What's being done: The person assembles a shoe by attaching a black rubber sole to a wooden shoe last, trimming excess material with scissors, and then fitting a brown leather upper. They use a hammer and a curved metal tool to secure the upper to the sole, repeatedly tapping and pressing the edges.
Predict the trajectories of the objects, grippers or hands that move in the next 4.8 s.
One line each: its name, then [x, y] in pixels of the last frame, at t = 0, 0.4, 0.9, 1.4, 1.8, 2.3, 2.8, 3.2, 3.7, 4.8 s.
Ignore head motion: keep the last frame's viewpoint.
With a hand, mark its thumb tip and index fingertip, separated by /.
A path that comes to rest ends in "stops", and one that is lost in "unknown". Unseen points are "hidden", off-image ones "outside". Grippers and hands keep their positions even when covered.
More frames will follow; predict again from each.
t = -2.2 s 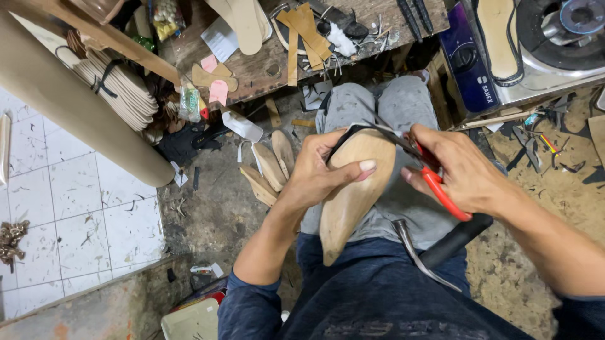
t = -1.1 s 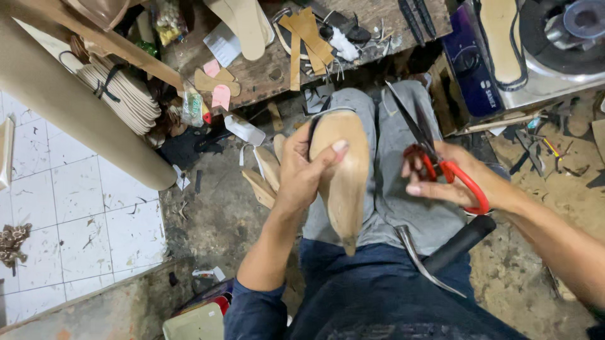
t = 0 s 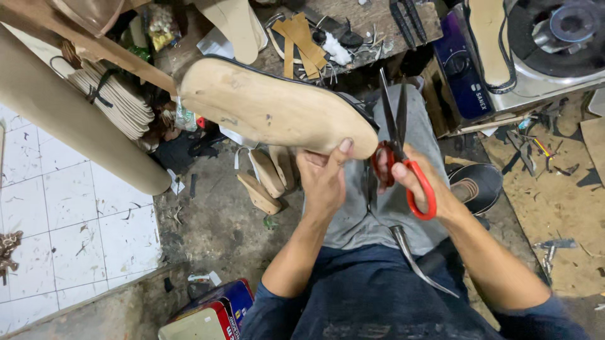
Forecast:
wooden shoe last with insole: [276, 109] [273, 116] [267, 111] [275, 118] [280, 115] [304, 129] [307, 136] [365, 142] [384, 168] [354, 174]
red-handled scissors: [398, 156] [383, 165] [387, 179] [386, 180] [389, 167] [384, 29] [359, 74] stops
nested stack of brown leather uppers: [475, 188] [475, 188] [475, 188] [475, 188] [475, 188] [475, 188] [475, 188] [475, 188] [475, 188] [479, 222]
left hand: [347, 145]/[327, 123] [344, 146]/[316, 124] [344, 161]/[325, 135] [344, 175]/[324, 149] [342, 176]/[334, 151] [347, 163]/[336, 145] [347, 152]/[338, 138] [399, 178]/[404, 162] [338, 154]/[329, 133] [387, 232]/[394, 217]
right hand: [395, 167]/[382, 163] [360, 184]/[370, 152] [374, 179]/[390, 177] [378, 181]/[389, 173] [385, 169]/[400, 168] [392, 41]/[395, 18] [393, 126]/[394, 133] [403, 149]/[409, 149] [413, 158]/[419, 159] [487, 238]/[491, 233]

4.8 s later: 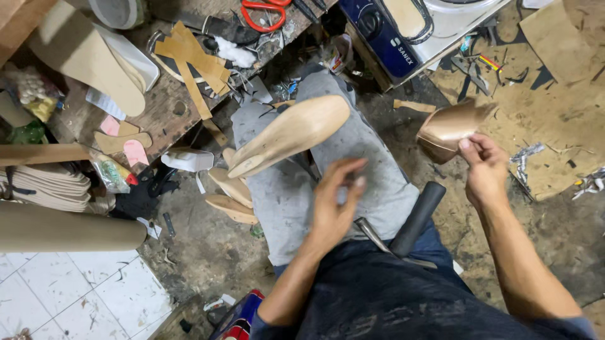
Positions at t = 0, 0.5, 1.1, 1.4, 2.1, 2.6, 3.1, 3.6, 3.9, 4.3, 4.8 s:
brown leather shoe upper: hidden [403, 103] [400, 92] [396, 111] outside outside outside outside outside outside [339, 72]
nested stack of brown leather uppers: [452, 130] [472, 90] [482, 87] [481, 121] [417, 155] [387, 158] stops
left hand: [359, 182]/[361, 163] [362, 144]/[354, 119] [344, 143]/[332, 144] [347, 166]/[336, 161] outside outside outside outside outside outside [253, 114]/[257, 98]
right hand: [464, 143]/[466, 136] [403, 148]/[401, 132] [403, 152]/[396, 136] [430, 150]/[424, 139] [416, 148]/[434, 127] [321, 186]/[316, 174] [309, 185]/[304, 178] [314, 178]/[308, 172] [315, 179]/[309, 175] [319, 176]/[313, 172] [406, 60]/[390, 43]

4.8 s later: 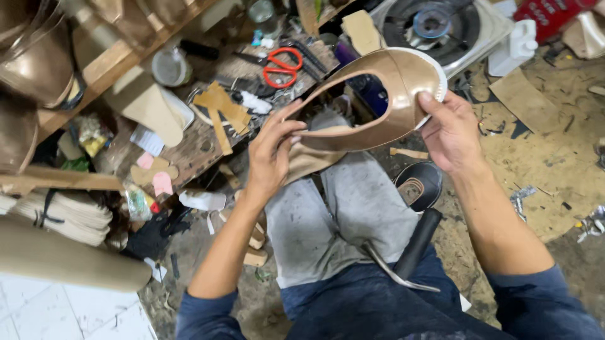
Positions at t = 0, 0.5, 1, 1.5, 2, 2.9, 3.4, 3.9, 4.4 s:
brown leather shoe upper: [373, 99] [303, 84] [322, 125] [330, 129] [331, 130] [344, 127] [352, 129] [358, 133] [358, 137]
left hand: [293, 136]/[300, 120] [228, 164]/[220, 151] [271, 170]/[266, 156] [279, 172]/[274, 159] [282, 171]/[273, 155] [301, 172]/[294, 157] [311, 172]/[304, 155] [318, 177]/[310, 162] [317, 183]/[308, 167]
right hand: [433, 89]/[416, 78] [365, 48]/[363, 48] [356, 101]/[364, 103] [366, 105]/[373, 107] [375, 103]/[374, 106] [387, 103]/[393, 105] [394, 101]/[398, 104] [400, 105]/[406, 109] [399, 110]/[405, 112]

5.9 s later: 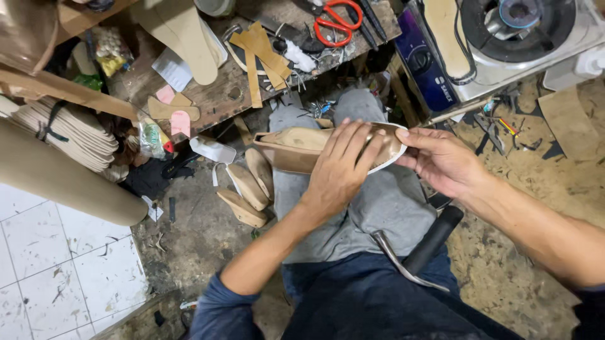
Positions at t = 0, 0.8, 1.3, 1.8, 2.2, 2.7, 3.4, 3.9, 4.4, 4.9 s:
wooden shoe last with insole: [307, 141] [286, 80] [280, 86] [338, 127] [406, 157] [397, 172] [380, 122] [376, 126] [385, 128] [383, 134]
brown leather shoe upper: [331, 148] [311, 106] [322, 115] [361, 103] [387, 114] [383, 139] [373, 92] [371, 80] [373, 84] [368, 90]
black-handled metal pincers: [367, 19] [364, 25] [385, 14] [484, 14] [454, 149] [470, 178] [394, 116] [395, 92] [414, 124] [402, 114]
left hand: [370, 164]/[382, 129] [305, 92]/[291, 64] [316, 106]/[301, 76] [358, 108]/[350, 72] [389, 121]/[389, 88] [398, 149]/[414, 121] [369, 105]/[375, 66] [368, 84]/[371, 47] [362, 89]/[370, 56] [364, 96]/[367, 65]
right hand: [408, 131]/[396, 135] [372, 32]/[374, 19] [395, 22]/[402, 16] [501, 10]/outside [452, 169]/[433, 151] [435, 188]/[439, 175] [386, 130]/[402, 118] [389, 111]/[401, 94] [398, 134]/[395, 128] [384, 131]/[395, 110]

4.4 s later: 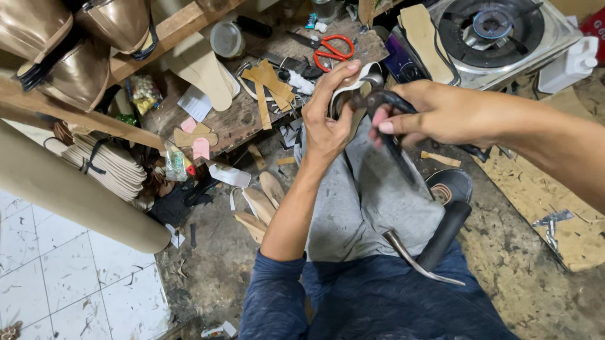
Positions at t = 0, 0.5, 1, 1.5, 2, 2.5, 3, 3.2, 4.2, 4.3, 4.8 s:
wooden shoe last with insole: [355, 106] [354, 110] [344, 118] [339, 117] [334, 107] [357, 177] [358, 177] [360, 180] [347, 180] [339, 173] [378, 129]
brown leather shoe upper: [357, 90] [354, 94] [346, 98] [341, 102] [333, 101] [357, 174] [358, 174] [359, 177] [346, 177] [337, 171] [354, 116]
black-handled metal pincers: [392, 113] [377, 104] [348, 106] [341, 117] [345, 136] [366, 129] [393, 122] [349, 124] [353, 236] stops
left hand: [349, 96]/[351, 65] [351, 102]/[349, 72] [343, 104]/[341, 72] [337, 120]/[332, 73] [317, 88]/[309, 51] [341, 137]/[325, 114] [357, 153]/[352, 131] [355, 149]/[349, 126] [338, 156]/[334, 131] [321, 151]/[325, 123] [326, 129]/[326, 113]
right hand: [384, 130]/[383, 127] [370, 127]/[379, 109] [352, 123]/[365, 113] [355, 134]/[369, 121] [372, 152]/[371, 138] [377, 147]/[382, 144] [380, 155]/[380, 147] [367, 145]/[375, 140] [404, 174]/[400, 162] [407, 160]/[404, 142] [392, 177]/[403, 144]

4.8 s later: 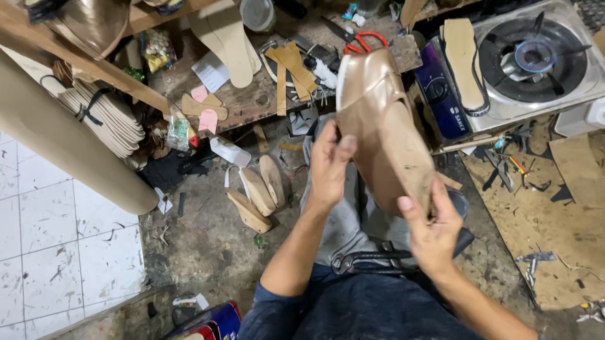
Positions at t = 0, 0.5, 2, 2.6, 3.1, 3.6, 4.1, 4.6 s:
wooden shoe last with insole: [402, 146] [378, 190] [380, 260] [348, 166] [346, 139] [356, 149] [369, 161] [349, 153]
brown leather shoe upper: [380, 127] [373, 167] [380, 239] [340, 156] [344, 143] [342, 141] [348, 143] [355, 148]
black-handled metal pincers: [369, 262] [369, 262] [369, 262] [369, 262] [369, 262] [369, 262] [369, 262] [358, 278]
left hand: [348, 136]/[350, 118] [358, 172]/[355, 148] [353, 203]/[375, 205] [303, 135]/[346, 126] [308, 117]/[346, 105] [299, 128]/[316, 113] [321, 137]/[325, 134] [401, 154]/[392, 143]
right hand: [405, 199]/[423, 167] [423, 169]/[413, 146] [411, 212]/[407, 208] [415, 175]/[398, 148] [357, 213]/[373, 162] [368, 214]/[386, 173] [400, 208]/[405, 178] [357, 275]/[357, 262]

